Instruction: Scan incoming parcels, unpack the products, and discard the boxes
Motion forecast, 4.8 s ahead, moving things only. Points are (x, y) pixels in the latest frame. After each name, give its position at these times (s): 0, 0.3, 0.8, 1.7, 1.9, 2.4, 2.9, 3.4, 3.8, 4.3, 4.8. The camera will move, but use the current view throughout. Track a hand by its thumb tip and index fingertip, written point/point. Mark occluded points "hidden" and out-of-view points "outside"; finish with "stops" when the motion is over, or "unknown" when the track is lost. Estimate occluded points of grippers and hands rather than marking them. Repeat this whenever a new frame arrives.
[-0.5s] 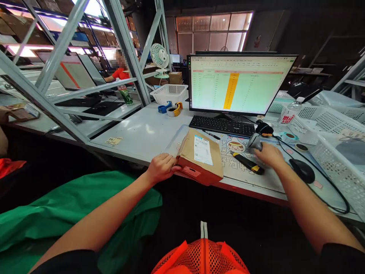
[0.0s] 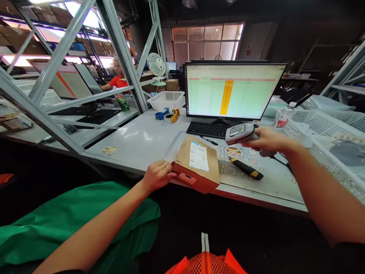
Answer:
taped brown cardboard box: (197, 163) (181, 149) (169, 138) (169, 138) (169, 139) (187, 154) (190, 155) (188, 151) (187, 152) (189, 152) (181, 155)
grey barcode scanner: (242, 134) (253, 147) (261, 158) stops
black and yellow utility knife: (246, 168) (246, 168) (246, 168) (239, 165) (241, 165) (232, 159) (221, 166) (239, 162) (230, 163) (233, 174) (224, 175)
left hand: (176, 173)/(169, 175) (163, 153)/(162, 167) (152, 148)/(157, 155) (149, 145)/(155, 153) (148, 145)/(155, 155) (171, 159)/(170, 171) (173, 161)/(175, 172) (163, 153)/(162, 165) (166, 156)/(162, 168) (171, 158)/(163, 168) (167, 161)/(171, 152)
right hand: (240, 145)/(245, 144) (251, 155)/(255, 153) (239, 138)/(240, 140) (238, 169)/(237, 161) (245, 170)/(242, 162) (232, 163)/(229, 150) (221, 172)/(218, 155) (236, 162)/(236, 151) (227, 158)/(223, 148) (232, 169)/(223, 158) (222, 172)/(214, 161)

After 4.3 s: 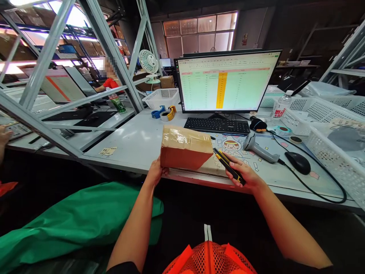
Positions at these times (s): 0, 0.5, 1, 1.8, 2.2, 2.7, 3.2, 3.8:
taped brown cardboard box: (185, 148) (178, 152) (178, 152) (183, 156) (183, 153) (180, 153) (181, 153) (181, 150)
black and yellow utility knife: (229, 167) (220, 169) (218, 156) (165, 139) (203, 139) (231, 159) (219, 158) hidden
left hand: (168, 155)/(161, 165) (164, 158)/(168, 150) (173, 160)/(171, 149) (172, 160)/(169, 144) (172, 160)/(168, 143) (185, 152)/(181, 145) (181, 149)/(179, 153) (181, 140)/(174, 143)
right hand: (228, 162)/(220, 152) (219, 165)/(211, 155) (216, 152)/(212, 142) (173, 140)/(172, 137) (209, 141)/(210, 140) (233, 161)/(235, 155) (184, 136)/(187, 137) (184, 127)/(195, 134)

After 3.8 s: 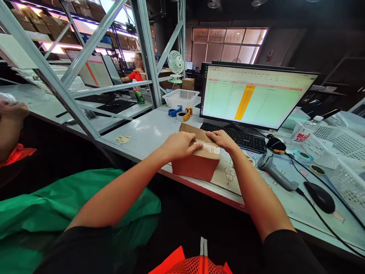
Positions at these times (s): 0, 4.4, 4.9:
right hand: (204, 132)/(212, 141) outside (196, 145)/(200, 132)

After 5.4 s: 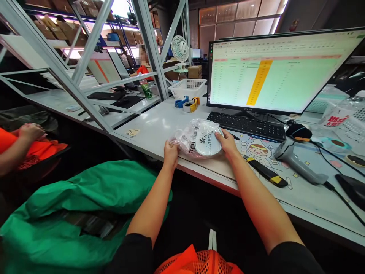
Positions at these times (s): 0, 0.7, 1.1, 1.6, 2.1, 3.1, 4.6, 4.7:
clear printed plastic bag: (197, 139) (202, 144) (201, 154) (202, 157) (203, 155) (204, 155) (194, 151) (195, 150)
oval pink Sbeauty pouch: (204, 139) (207, 143) (205, 155) (206, 154) (206, 156) (207, 155) (202, 151) (202, 150)
left hand: (178, 141)/(175, 140) (191, 149)/(190, 148) (201, 154)/(193, 157) (205, 148)/(199, 156) (204, 143)/(198, 144) (207, 145)/(203, 150) (193, 159)/(192, 145) (196, 155)/(192, 139)
right hand: (214, 132)/(213, 128) (216, 134)/(214, 136) (201, 140)/(202, 146) (198, 152)/(205, 152) (203, 144)/(202, 147) (201, 144)/(205, 151) (211, 137)/(216, 144) (214, 134)/(218, 143)

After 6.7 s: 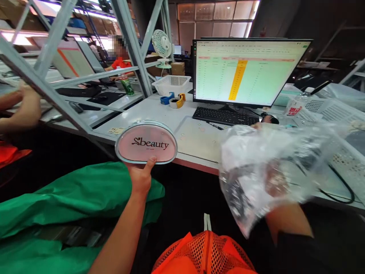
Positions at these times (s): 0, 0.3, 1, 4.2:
oval pink Sbeauty pouch: (146, 143) (182, 135) (215, 148) (209, 146)
left hand: (158, 156)/(132, 144) (181, 143)/(167, 130) (212, 160)/(208, 138) (203, 134)/(200, 128)

